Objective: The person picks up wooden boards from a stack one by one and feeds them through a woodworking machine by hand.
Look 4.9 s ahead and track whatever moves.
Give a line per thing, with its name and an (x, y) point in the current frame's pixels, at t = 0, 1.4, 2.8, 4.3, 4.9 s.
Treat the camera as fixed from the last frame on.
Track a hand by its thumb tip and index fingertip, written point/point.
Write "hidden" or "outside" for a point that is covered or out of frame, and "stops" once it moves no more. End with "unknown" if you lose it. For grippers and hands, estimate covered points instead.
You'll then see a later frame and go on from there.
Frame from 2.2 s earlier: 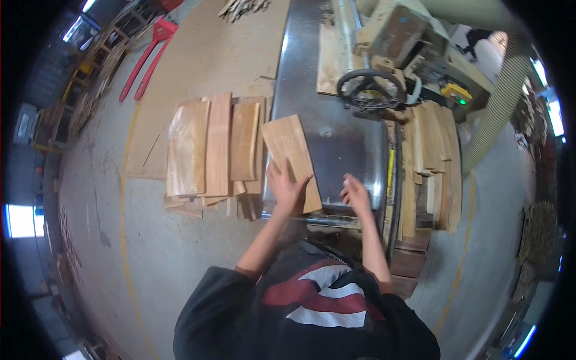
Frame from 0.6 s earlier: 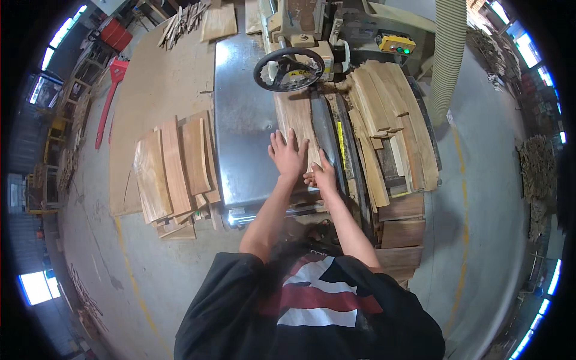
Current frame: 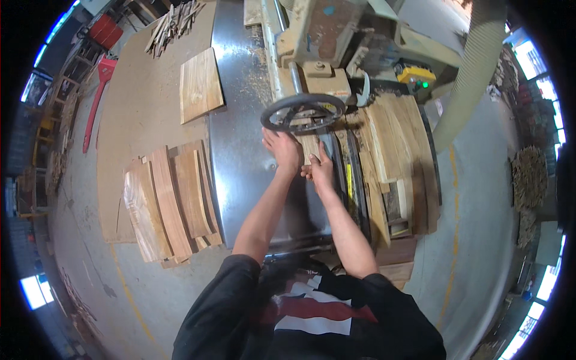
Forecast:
pale straight-grained wooden board: (201, 85) (207, 167) (326, 266) (224, 176) (257, 131)
left hand: (291, 137)/(278, 125) (259, 164)/(241, 155) (286, 213)/(279, 201) (291, 164)/(266, 137) (205, 167)/(175, 166)
right hand: (311, 157)/(321, 144) (303, 164)/(306, 160) (313, 222)/(327, 205) (323, 153)/(337, 144) (323, 125)/(340, 120)

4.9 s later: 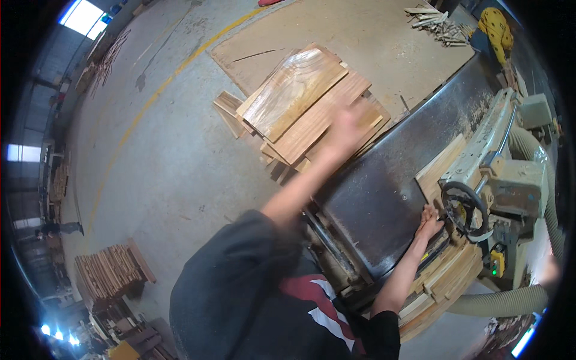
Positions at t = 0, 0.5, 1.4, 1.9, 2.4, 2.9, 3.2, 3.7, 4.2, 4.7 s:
pale straight-grained wooden board: (439, 175) (472, 164) (472, 164) (472, 164) (472, 164) (472, 164) (472, 164) (472, 164) (474, 72) (458, 144)
wavy-grained wooden board with pale edge: (293, 94) (319, 123) (377, 210) (388, 200) (395, 190) (403, 186) (410, 170) (439, 153) (439, 153) hidden
left hand: (368, 131)/(355, 101) (323, 173)/(304, 137) (360, 241)/(371, 226) unknown
right hand: (434, 206)/(439, 215) (400, 232)/(404, 224) (354, 258)/(369, 253) (370, 248)/(381, 246) (386, 237)/(395, 235) (410, 217)/(418, 217) (423, 202)/(428, 204) (409, 222)/(412, 219) (406, 227)/(408, 225) (411, 217)/(413, 215)

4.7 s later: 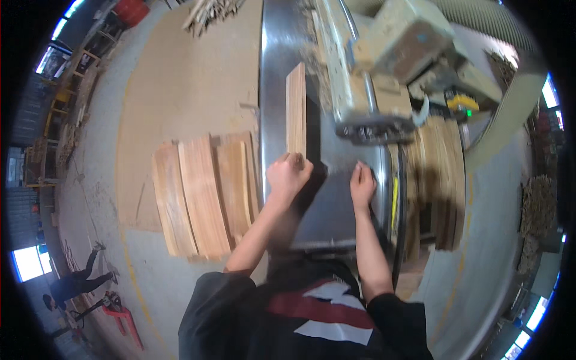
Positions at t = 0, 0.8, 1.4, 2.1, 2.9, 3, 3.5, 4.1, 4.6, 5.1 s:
pale straight-grained wooden board: (296, 112) (349, 196) (356, 187) (355, 165) (351, 128) (351, 123) hidden hidden hidden hidden
long pinkish wooden board: (204, 195) (204, 195) (204, 195) (204, 195) (204, 195) (204, 195) (214, 185) (318, 197) (344, 185) (343, 174)
left hand: (306, 159)/(298, 158) (344, 211)/(335, 192) (351, 195)/(341, 180) (339, 166)/(336, 157) (307, 175)/(303, 168) (286, 185)/(277, 176) (245, 204)/(223, 195) (334, 227)/(321, 213) (346, 213)/(338, 195) (345, 193)/(339, 177)
right hand: (360, 167)/(361, 162) (350, 231)/(358, 214) (355, 213)/(360, 198) (356, 191)/(359, 176) (360, 138)/(361, 132) (363, 137)/(366, 131) (361, 185)/(357, 180) (337, 257)/(340, 236) (352, 237)/(358, 220) (355, 220)/(360, 204)

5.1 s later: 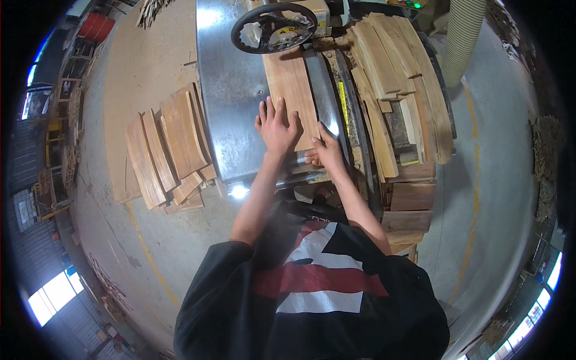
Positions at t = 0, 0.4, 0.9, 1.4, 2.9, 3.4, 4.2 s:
long pinkish wooden board: (291, 97) (288, 77) (294, 54) hidden hidden hidden hidden
two-tone wooden board: (144, 162) (144, 162) (144, 162) (160, 155) (293, 105) (290, 79) (263, 27)
left hand: (293, 113)/(282, 98) (276, 77)/(265, 63) (201, 106)/(187, 103) (186, 160)/(168, 158) (302, 122)/(288, 106) (292, 85)/(281, 72) (176, 146)/(157, 152)
right hand: (313, 139)/(318, 124) (307, 99)/(309, 90) (309, 63)/(328, 56) (315, 101)/(318, 90) (316, 149)/(323, 134) (310, 112)/(318, 99) (289, 72)/(301, 62)

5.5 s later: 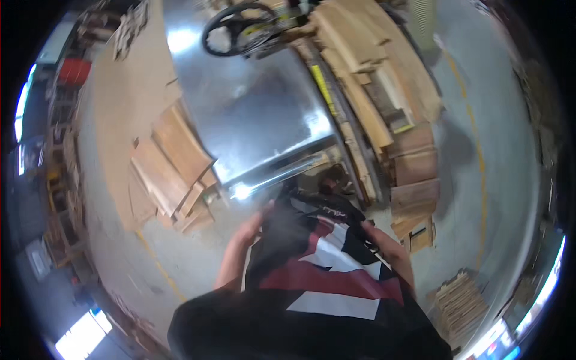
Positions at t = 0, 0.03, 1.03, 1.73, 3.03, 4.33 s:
brown wooden board with pale edge: (183, 144) (183, 144) (183, 144) (183, 144) (183, 142) (272, 91)
left hand: (264, 210)/(275, 216) (268, 204)/(278, 207) (406, 314)/(425, 307) (428, 334)/(426, 335) (214, 145)/(198, 142) (268, 104)/(253, 94)
right hand: (357, 234)/(349, 237) (362, 242)/(355, 244) (494, 340)/(487, 346) (500, 327)/(488, 334) (329, 135)/(323, 138) (295, 120)/(303, 105)

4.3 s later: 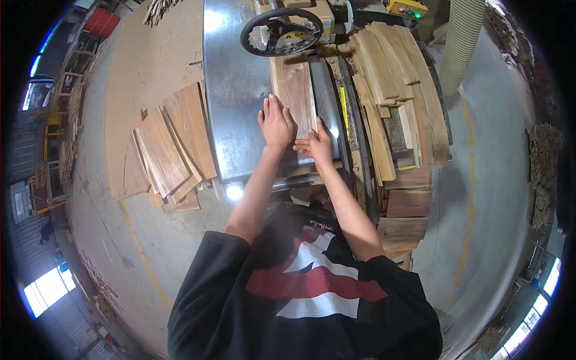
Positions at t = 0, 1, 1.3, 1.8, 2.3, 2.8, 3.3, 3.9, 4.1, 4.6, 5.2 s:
brown wooden board with pale edge: (294, 97) (294, 69) (299, 67) (292, 64) hidden hidden hidden hidden hidden hidden hidden
wide glossy wooden board: (162, 153) (162, 153) (162, 153) (162, 153) (158, 154) (248, 135) (294, 112) (289, 84) (288, 73) (276, 44) (255, 15)
short reddish-brown wooden board: hidden hidden hidden hidden hidden (160, 153) (160, 153) (160, 153) (160, 153) (160, 153) (195, 134)
left hand: (286, 109)/(274, 96) (266, 73)/(256, 66) (282, 93)/(272, 81) (272, 80)/(267, 77) (177, 158)/(157, 169) (274, 166)/(252, 153) (295, 140)/(286, 126) (280, 104)/(275, 90) (275, 89)/(263, 74) (234, 86)/(208, 81) (209, 151)/(197, 150)
right hand: (309, 131)/(319, 118) (310, 82)/(323, 75) (314, 78)/(329, 74) (305, 69)/(319, 65) (296, 95)/(299, 88) (298, 171)/(301, 153) (315, 150)/(321, 136) (310, 115)/(314, 104) (309, 99)/(313, 90) (312, 64)/(322, 59) (311, 127)/(309, 124)

